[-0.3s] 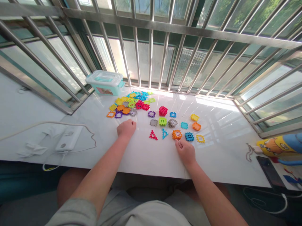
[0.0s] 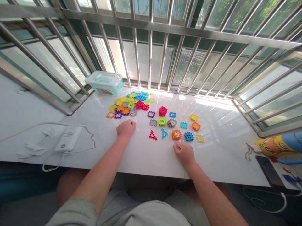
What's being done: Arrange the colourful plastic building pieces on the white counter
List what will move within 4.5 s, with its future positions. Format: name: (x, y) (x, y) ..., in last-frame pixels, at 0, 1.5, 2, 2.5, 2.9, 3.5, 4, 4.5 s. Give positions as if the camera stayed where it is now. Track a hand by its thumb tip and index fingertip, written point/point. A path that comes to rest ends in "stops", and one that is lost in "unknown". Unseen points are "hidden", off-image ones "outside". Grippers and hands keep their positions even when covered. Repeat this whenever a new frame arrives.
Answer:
purple square frame piece: (118, 116) (133, 132) (132, 134) (135, 137) (137, 137) (148, 113) (151, 113) (151, 114)
left hand: (131, 123)/(131, 125) (139, 131)/(135, 127) (130, 134)/(133, 131) (134, 140)/(133, 136) (137, 142)/(135, 136) (151, 117)/(147, 113) (152, 117)/(148, 114) (150, 127)/(146, 131)

